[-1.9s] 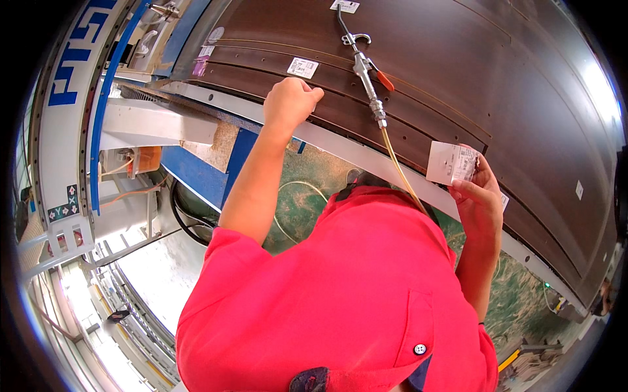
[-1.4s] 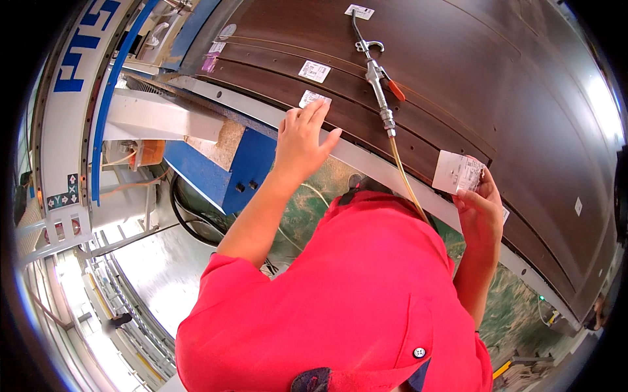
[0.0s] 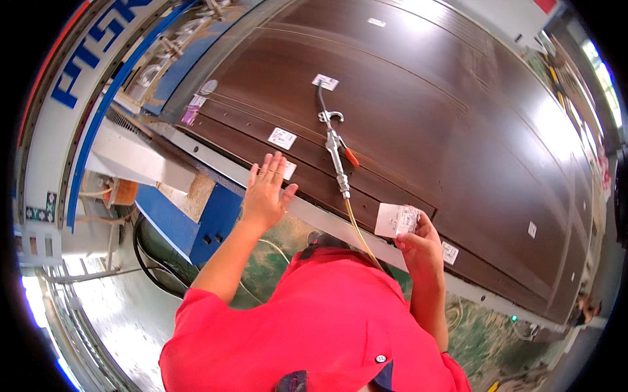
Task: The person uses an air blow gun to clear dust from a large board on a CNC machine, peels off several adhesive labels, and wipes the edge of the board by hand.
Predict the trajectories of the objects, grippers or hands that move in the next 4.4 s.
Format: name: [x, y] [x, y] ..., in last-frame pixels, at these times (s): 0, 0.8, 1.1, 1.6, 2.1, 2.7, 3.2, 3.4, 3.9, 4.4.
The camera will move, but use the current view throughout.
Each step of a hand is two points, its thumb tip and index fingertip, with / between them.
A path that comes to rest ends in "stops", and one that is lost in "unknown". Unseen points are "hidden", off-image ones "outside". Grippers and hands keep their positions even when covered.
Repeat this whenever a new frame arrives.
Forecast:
label backing paper: [397, 221] [398, 218] [407, 225] [392, 228] [387, 230] [397, 241] [392, 228] [386, 234] [391, 231] [398, 230]
left hand: [300, 193]/[286, 161] [381, 217]/[382, 212] [387, 229]/[387, 224] [386, 230]/[385, 221] [386, 227]/[385, 216] [383, 239]/[391, 234] [382, 232]/[383, 227] [377, 235]/[380, 230] [379, 222]/[382, 219] [393, 242]/[396, 224]
right hand: [400, 235]/[405, 208] [403, 229]/[408, 212] [403, 231]/[410, 221] [400, 234]/[398, 225] [397, 236]/[396, 230] [406, 243]/[409, 239] [403, 240]/[405, 228] [389, 241]/[393, 234] [396, 240]/[405, 224] [400, 233]/[405, 221]

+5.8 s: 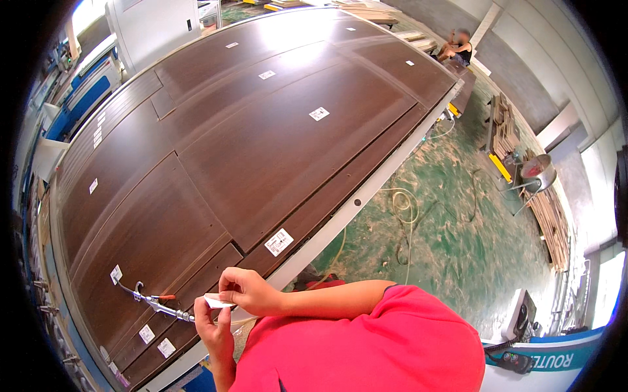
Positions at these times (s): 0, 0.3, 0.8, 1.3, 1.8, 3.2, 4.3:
label backing paper: [217, 302] [221, 295] [226, 292] [217, 294] [209, 298] [216, 296] [219, 298]
left hand: [225, 308]/[219, 303] [230, 300]/[224, 302] [223, 298]/[224, 310] [220, 293]/[219, 289] [215, 299]/[213, 291] [218, 301]/[221, 295] [214, 303]/[217, 295]
right hand: [221, 296]/[224, 292] [232, 291]/[230, 289] [232, 281]/[235, 280] [229, 294]/[227, 289] [232, 296]/[220, 295] [235, 296]/[230, 290] [235, 294]/[231, 291]

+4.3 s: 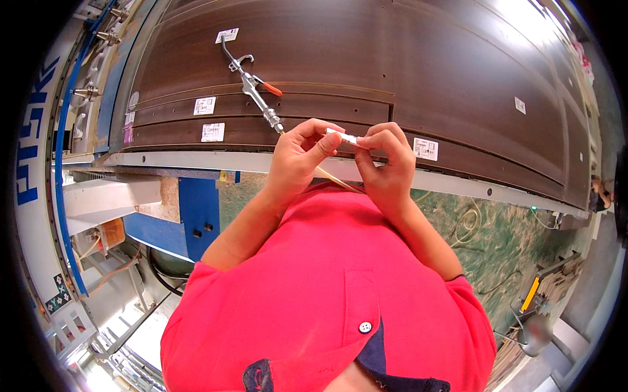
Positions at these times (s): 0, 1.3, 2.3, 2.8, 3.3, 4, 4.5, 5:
label backing paper: [342, 137] [353, 144] [346, 144] [355, 139] [354, 142] [354, 132] [413, 105] hidden
left hand: [336, 135]/[340, 132] [342, 148]/[342, 149] [345, 148]/[348, 139] [353, 142]/[353, 141] [352, 141]/[357, 158] [353, 138]/[350, 145] [352, 125]/[359, 137] [323, 124]/[333, 136]
right hand: [359, 148]/[364, 143] [356, 147]/[353, 149] [355, 139]/[350, 135] [364, 140]/[364, 136] [360, 149]/[368, 145] [360, 138]/[361, 135] [421, 106]/[421, 108] unknown

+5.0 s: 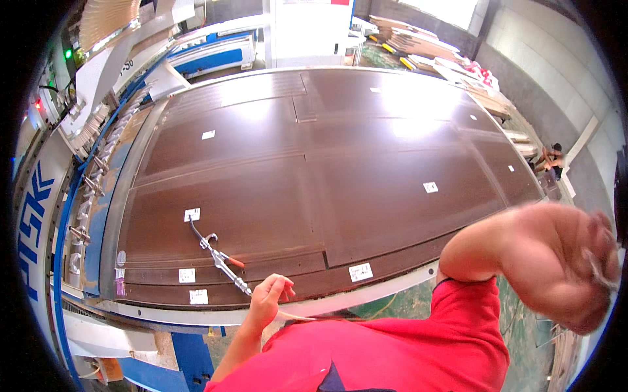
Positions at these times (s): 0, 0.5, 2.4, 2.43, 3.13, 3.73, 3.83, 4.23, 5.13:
metal air blow gun with red trigger: [219, 260] [219, 260] [325, 236] [329, 232] [395, 199] [393, 187] [387, 188] [351, 193] [256, 200]
left hand: [279, 280]/[289, 286] [275, 285]/[286, 290] [338, 262]/[337, 257] [334, 263]/[334, 258] [266, 282]/[267, 281] [268, 283]/[270, 283] [269, 283]/[271, 283] [273, 284]/[276, 283] [269, 289]/[272, 290]
right hand: [570, 144]/[573, 131] [401, 122]/[404, 117] [339, 239]/[338, 231] [342, 235]/[339, 228] [387, 205]/[386, 211] [387, 188]/[385, 199] [383, 191]/[381, 202] [351, 199]/[351, 211] [255, 215]/[263, 224]

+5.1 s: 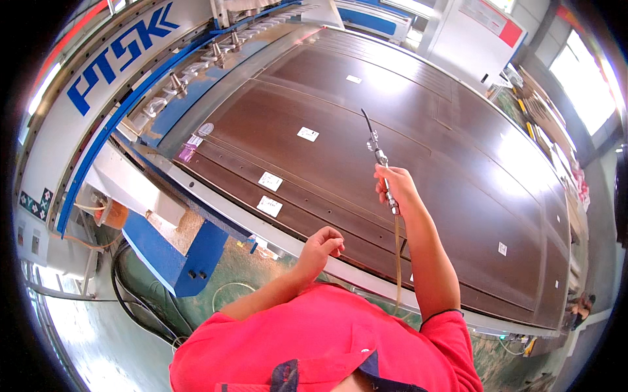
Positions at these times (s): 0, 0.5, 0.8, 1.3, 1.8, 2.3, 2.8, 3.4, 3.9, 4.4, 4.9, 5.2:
metal air blow gun with red trigger: [381, 159] [356, 127] [307, 143] [271, 191] [338, 229] [388, 273] [394, 295] [425, 323] [449, 345] [451, 374] outside outside
left hand: [339, 239]/[340, 241] [317, 236]/[319, 237] [305, 233]/[308, 234] [305, 227]/[307, 230] [310, 230]/[312, 231] [315, 224]/[316, 223] [340, 216]/[346, 215] [395, 246]/[401, 238] [403, 261]/[409, 255] [413, 281]/[421, 272] [447, 341]/[456, 335] [451, 372]/[459, 367]
right hand: [372, 170]/[372, 182] [345, 135]/[348, 147] [307, 150]/[310, 163] [274, 201]/[286, 210] [343, 239]/[350, 248] [392, 288]/[390, 293] [395, 308]/[394, 311] [423, 332]/[420, 333] [439, 352]/[434, 354] [444, 377]/[436, 378] outside outside

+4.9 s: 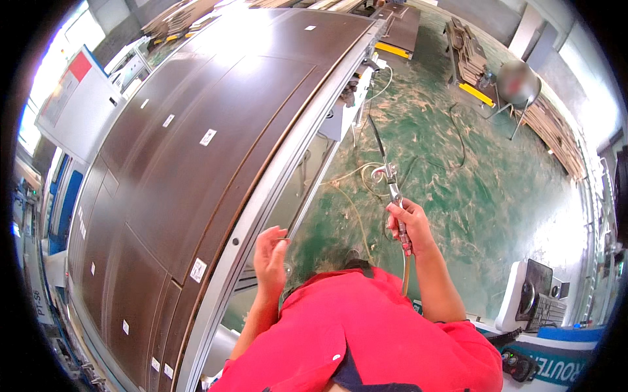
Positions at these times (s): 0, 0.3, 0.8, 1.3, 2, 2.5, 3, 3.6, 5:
metal air blow gun with red trigger: [394, 193] [423, 180] [449, 219] hidden hidden [431, 168] [424, 148] hidden hidden
left hand: [281, 243]/[278, 227] [341, 224]/[340, 209] [392, 202]/[393, 194] [385, 142]/[385, 140] [395, 115]/[393, 114] [436, 109]/[432, 111] [418, 118]/[410, 117] [419, 73]/[414, 76] [382, 29]/[380, 33]
right hand: [390, 206]/[392, 211] [422, 193]/[418, 196] [444, 221]/[440, 226] [426, 235]/[426, 237] [432, 198]/[430, 204] [452, 175]/[449, 182] [449, 160]/[446, 166] [452, 126]/[451, 131] [396, 47]/[396, 49]

